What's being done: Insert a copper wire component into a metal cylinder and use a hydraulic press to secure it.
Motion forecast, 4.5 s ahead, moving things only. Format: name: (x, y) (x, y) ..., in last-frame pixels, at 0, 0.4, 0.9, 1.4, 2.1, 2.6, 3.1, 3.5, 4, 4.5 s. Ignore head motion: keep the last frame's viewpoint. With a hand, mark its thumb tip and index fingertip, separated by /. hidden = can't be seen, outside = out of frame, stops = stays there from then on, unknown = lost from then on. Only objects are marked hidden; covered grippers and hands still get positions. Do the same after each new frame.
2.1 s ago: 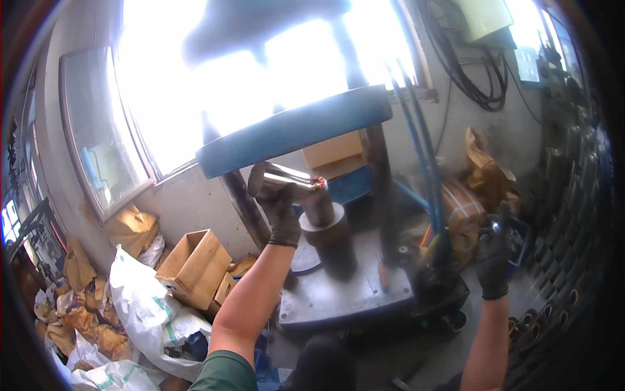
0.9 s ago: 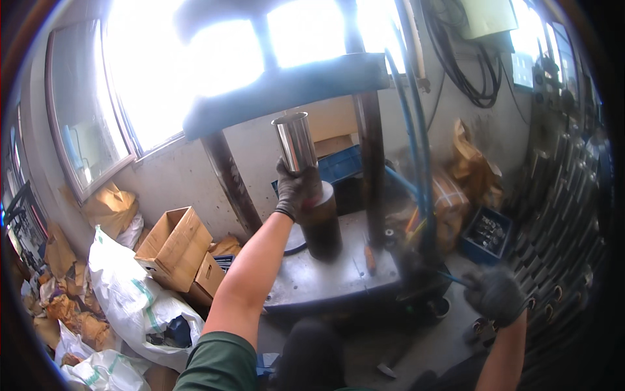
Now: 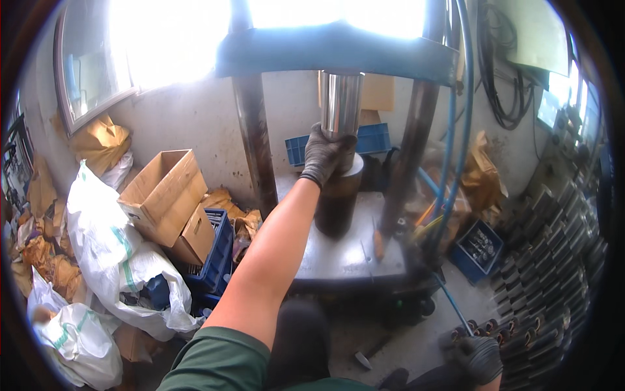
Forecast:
shiny steel cylinder with copper winding: (341, 108) (342, 110) (343, 117) (343, 115) (339, 121) (339, 127) (340, 132) stops
blue press lever with metal knob: (454, 307) (454, 308) (461, 292) (461, 292) (453, 309) (454, 309) (454, 308) (454, 308) (458, 302) (458, 301)
left hand: (353, 137)/(331, 127) (355, 139)/(333, 125) (355, 140)/(333, 119) (361, 142)/(338, 115) (352, 137)/(339, 121) (355, 139)/(333, 124) (352, 140)/(334, 128) (354, 140)/(332, 127) (351, 142)/(330, 132) (352, 143)/(331, 134)
right hand: (457, 350)/(460, 350) (458, 349)/(460, 349) (489, 308)/(486, 300) (484, 315)/(481, 298) (454, 352)/(458, 352) (455, 350)/(460, 351) (456, 350)/(461, 351) (458, 351)/(464, 351) (470, 342)/(467, 335) (473, 346)/(469, 338)

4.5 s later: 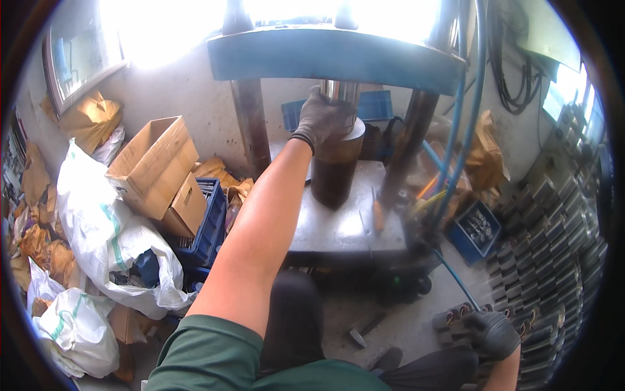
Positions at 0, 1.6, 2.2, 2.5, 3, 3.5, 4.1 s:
shiny steel cylinder with copper winding: (340, 100) (340, 120) (329, 206) (316, 214) (320, 211) (321, 217) (393, 315)
blue press lever with metal knob: (461, 284) hidden (472, 277) stops
left hand: (353, 107)/(330, 98) (356, 143)/(336, 117) (337, 205)/(331, 201) (312, 190)/(287, 178) (318, 193)/(302, 184) (298, 181)/(299, 183) (381, 333)/(397, 334)
right hand: (471, 332)/(467, 324) (507, 200)/(513, 192) (332, 242)/(350, 208) (319, 238)/(332, 203) (350, 261)/(367, 213) (333, 128)/(361, 105) (391, 324)/(385, 313)

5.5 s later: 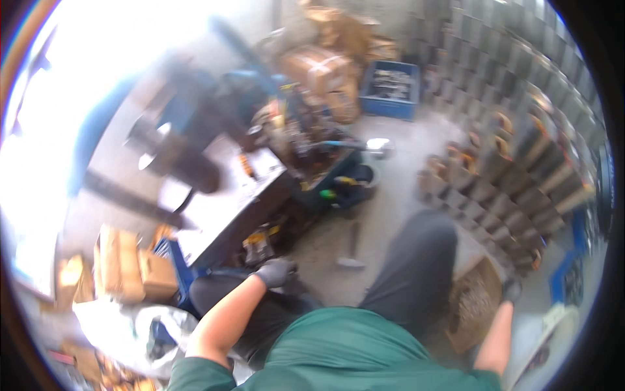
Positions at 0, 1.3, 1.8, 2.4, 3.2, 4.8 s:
blue and white rag: hidden (236, 307) (278, 323) (149, 343) hidden hidden
left hand: (293, 275)/(292, 270) (252, 314)/(248, 312) (301, 319)/(295, 309) (158, 336)/(160, 333) (299, 199)/(294, 197) (437, 235)/(448, 224)
right hand: (498, 280)/(500, 278) (416, 184)/(411, 188) (427, 179)/(424, 177) (415, 185)/(410, 184) (492, 221)/(490, 218) (474, 363)/(476, 359)

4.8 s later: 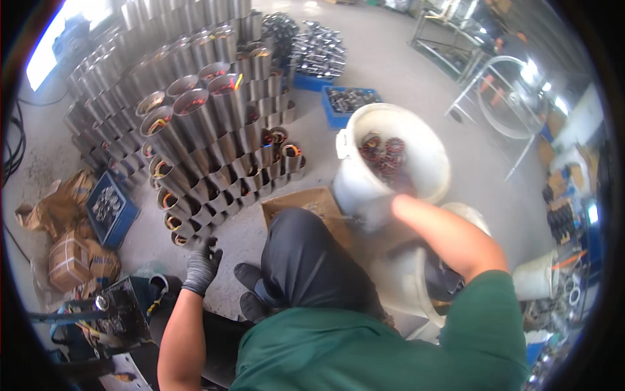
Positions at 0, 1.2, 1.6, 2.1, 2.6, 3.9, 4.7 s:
black-handled scissors: (352, 219) (491, 249) (498, 309) (523, 249) hidden (256, 175) (229, 205)
white bucket with black bag: (430, 269) (452, 274) (473, 284) (484, 291) stops
white bucket of copper coils: (391, 164) (391, 164) (391, 164) (391, 164) (391, 164) (397, 165) (410, 124)
left hand: (217, 253)/(212, 239) (265, 253)/(260, 259) (259, 261)/(256, 261) (285, 241)/(283, 237) (293, 256)/(288, 247) (255, 157)/(260, 148) (222, 183)/(229, 174)
right hand: (364, 229)/(362, 224) (485, 261)/(492, 252) (489, 310)/(496, 304) (515, 256)/(519, 247) (399, 165)/(402, 153) (430, 180)/(434, 183) (408, 135)/(418, 119)

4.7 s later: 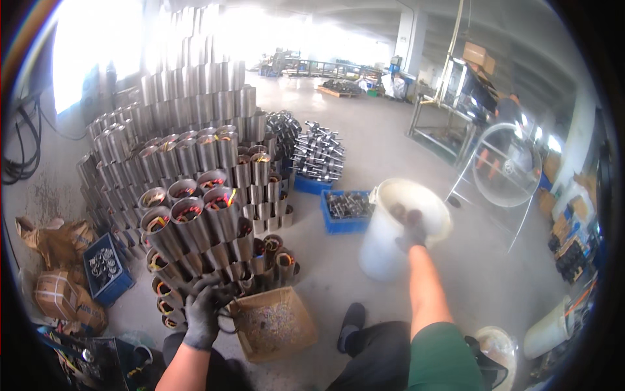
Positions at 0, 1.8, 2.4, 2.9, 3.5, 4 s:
black-handled scissors: (217, 308) (329, 303) (311, 301) (307, 297) (294, 299) (246, 312)
white bucket of copper coils: (402, 225) (403, 257) (370, 283) stops
left hand: (211, 287)/(218, 280) (335, 295)/(335, 294) (319, 288)/(317, 291) (314, 283)/(315, 281) (297, 285)/(305, 284) (246, 300)/(266, 302)
right hand: (400, 237)/(410, 219) (429, 220)/(439, 206) (407, 272)/(414, 264) (402, 275)/(407, 267) (364, 287)/(368, 275) (270, 324)/(266, 313)

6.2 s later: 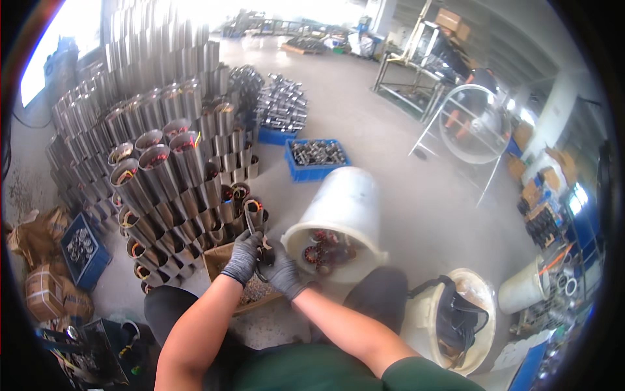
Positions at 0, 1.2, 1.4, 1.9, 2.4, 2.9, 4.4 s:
black-handled scissors: (256, 244) (220, 206) (229, 208) (238, 196) stops
round copper wire coil: (266, 256) (313, 297) (319, 296) hidden hidden hidden hidden
round copper wire coil: hidden (298, 302) (298, 302) (298, 302) (298, 302) (296, 311) (265, 324)
left hand: (260, 234)/(261, 230) (234, 194)/(239, 192) (240, 200)/(243, 197) (249, 202)/(251, 198) (244, 204)/(245, 202) stops
right hand: (258, 254)/(259, 245) (306, 302)/(309, 291) (309, 301)/(311, 291) (304, 305)/(309, 293) (304, 305)/(309, 300) (299, 315)/(303, 310) (272, 325)/(270, 321)

